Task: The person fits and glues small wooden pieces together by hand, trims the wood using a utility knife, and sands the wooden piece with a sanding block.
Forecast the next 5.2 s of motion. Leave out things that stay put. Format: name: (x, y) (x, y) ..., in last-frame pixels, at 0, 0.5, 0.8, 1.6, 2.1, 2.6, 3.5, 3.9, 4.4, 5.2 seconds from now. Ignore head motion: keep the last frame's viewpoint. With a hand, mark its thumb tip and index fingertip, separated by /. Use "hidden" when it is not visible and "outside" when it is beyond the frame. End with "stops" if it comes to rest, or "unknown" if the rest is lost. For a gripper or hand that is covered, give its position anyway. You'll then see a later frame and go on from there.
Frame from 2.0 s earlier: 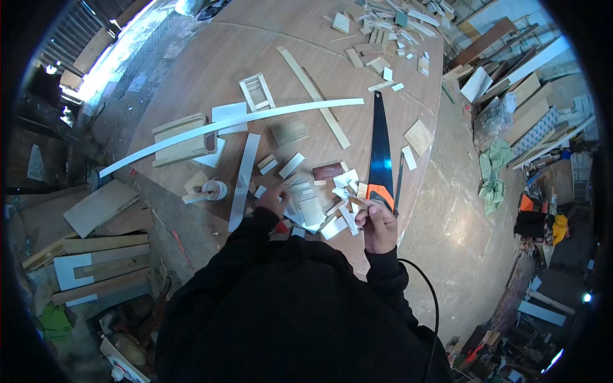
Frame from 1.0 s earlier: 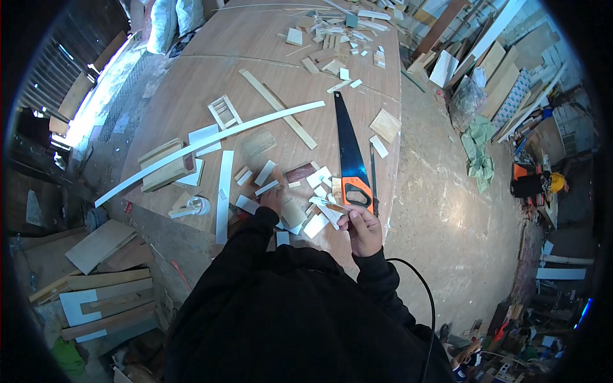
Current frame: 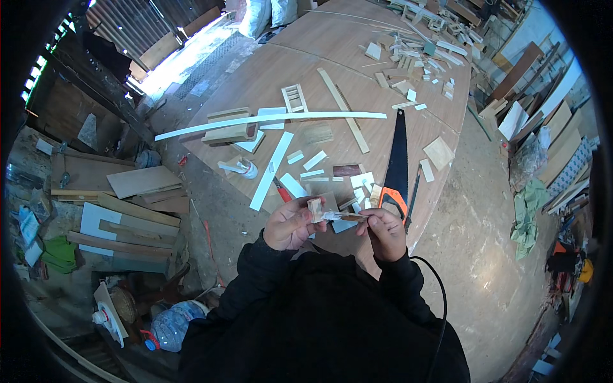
thin wooden glue stick: (347, 216) (347, 214) (351, 210) (357, 217) (347, 223) (351, 217) (348, 204) (347, 207) (343, 212) (342, 207)
small wooden block: (315, 210) (326, 206) (326, 208) (332, 209) (329, 211) (325, 212) (323, 215) (323, 214) (322, 209) (316, 215)
left hand: (305, 211)/(323, 200) (314, 207)/(334, 198) (315, 208)/(334, 198) (318, 209)/(338, 200) (316, 212)/(335, 203) (312, 211)/(332, 201) (310, 216)/(329, 205) (311, 214)/(331, 205) (310, 207)/(330, 198) (305, 218)/(323, 207)
right hand: (372, 218)/(359, 214) (374, 215)/(361, 211) (372, 211)/(361, 207) (382, 223)/(379, 211) (375, 229)/(369, 219) (377, 215)/(364, 212) (368, 205)/(357, 205) (368, 207)/(356, 206) (370, 217)/(364, 208) (366, 203)/(353, 202)

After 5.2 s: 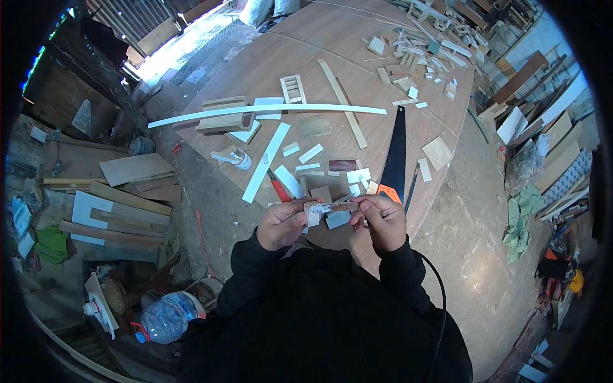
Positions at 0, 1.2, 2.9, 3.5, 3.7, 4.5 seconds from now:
thin wooden glue stick: (339, 206) (333, 214) (340, 206) (331, 196) (329, 209) (332, 190)
small wooden block: (312, 214) (313, 208) (301, 199) stops
left hand: (300, 216)/(319, 204) (301, 207)/(317, 196) (288, 201)/(292, 191) (289, 208)/(294, 196) (287, 205)/(292, 193) (287, 203)/(294, 190)
right hand: (364, 203)/(351, 201) (363, 206)/(350, 205) (368, 206)/(356, 199) (361, 195)/(346, 194) (360, 203)/(346, 201) (359, 187)/(346, 186)

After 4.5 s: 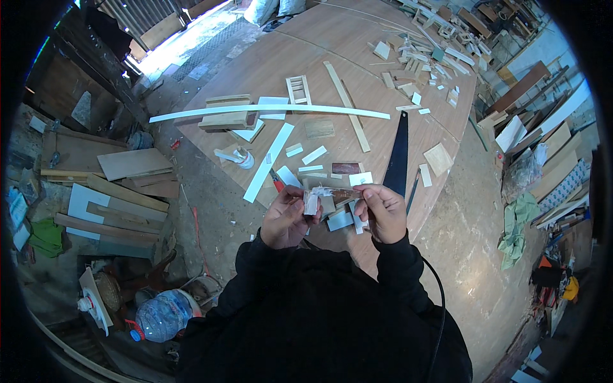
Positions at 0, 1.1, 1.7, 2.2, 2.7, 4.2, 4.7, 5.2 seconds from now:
thin wooden glue stick: (340, 192) (331, 195) (334, 206) (339, 199) (342, 194) (340, 208) (323, 189) (254, 156)
small wooden block: (310, 203) (306, 200) (312, 200) (314, 200) (316, 202) (319, 203) (299, 197) (224, 171)
left hand: (296, 205)/(303, 191) (294, 204)/(299, 193) (298, 203)/(301, 192) (303, 205)/(306, 190) (305, 207)/(309, 190) (302, 204)/(310, 194) (287, 196)/(294, 192) (218, 173)/(221, 168)
right hand: (368, 191)/(355, 189) (359, 192)/(345, 192) (361, 197)/(348, 199) (368, 196)/(355, 195) (366, 192)/(354, 190) (367, 205)/(353, 204) (341, 188)/(330, 188) (268, 158)/(268, 154)

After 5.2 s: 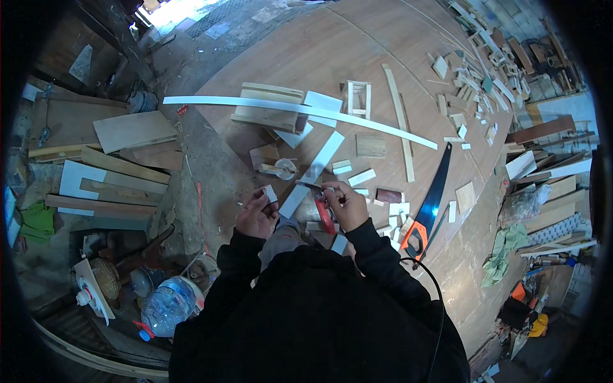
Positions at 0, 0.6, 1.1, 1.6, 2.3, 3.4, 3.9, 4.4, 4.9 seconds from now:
thin wooden glue stick: (312, 187) (295, 175) (292, 172) (287, 172) stops
small wooden block: (270, 194) (252, 169) (254, 154) (254, 146) (307, 173) (400, 275) (406, 270) stops
square wooden panel: (362, 225) (362, 225) (362, 225) (362, 225) (364, 215) (404, 282) (407, 281) (405, 281) (410, 282)
left hand: (263, 198)/(265, 189) (242, 171)/(248, 166) (244, 154)/(252, 149) (246, 145)/(254, 142) (295, 168)/(307, 165) (397, 283)/(400, 263) stops
right hand: (328, 192)/(326, 185) (299, 186)/(307, 184) (297, 181)/(301, 179) (377, 206)/(383, 201) (363, 222)/(371, 222) (380, 283)/(424, 258) (380, 288)/(423, 256) (377, 290)/(420, 253) (378, 291)/(425, 255)

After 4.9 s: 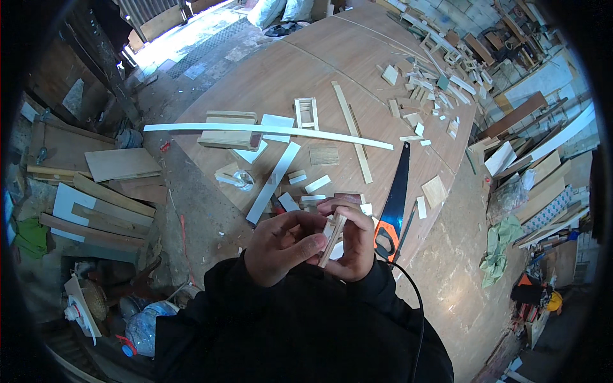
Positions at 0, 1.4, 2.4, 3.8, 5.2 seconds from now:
small wooden block: (329, 227) (330, 232) (329, 232) (345, 217) (338, 200)
square wooden panel: (332, 239) hidden (334, 245) hidden (337, 225)
left hand: (318, 238)/(324, 224) (322, 242)/(324, 232) (320, 243)/(324, 231) (337, 228)/(342, 210) (302, 213)/(302, 188)

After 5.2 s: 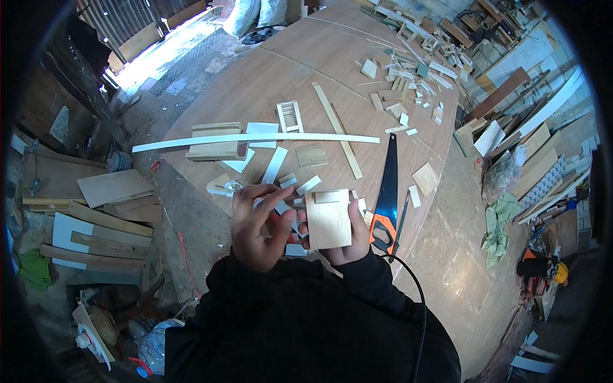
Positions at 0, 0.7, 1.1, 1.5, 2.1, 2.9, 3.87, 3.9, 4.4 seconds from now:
small wooden block: (328, 197) (328, 196) (334, 204) (348, 199) (356, 199) (405, 204) hidden hidden hidden
square wooden panel: (329, 221) (329, 207) (330, 214) (340, 210) (349, 209) (385, 205) (386, 237) (385, 237) (396, 231)
small wooden block: (264, 184) (264, 184) hidden hidden hidden (335, 204) (342, 233) (341, 233) (371, 229)
left hand: (294, 214)/(290, 189) (266, 207)/(267, 202) (277, 204)/(268, 179) (270, 201)/(263, 180) (267, 188)/(266, 177) (338, 222)/(342, 189) (368, 250)/(375, 213) (368, 250)/(375, 213) (372, 251)/(381, 207)
right hand: (361, 199)/(311, 197) (327, 210)/(334, 205) (329, 217)/(333, 213) (340, 214)/(345, 210) (348, 215)/(352, 210) (381, 216)/(380, 204) (380, 244)/(394, 218) (380, 245)/(393, 217) (382, 264)/(400, 210)

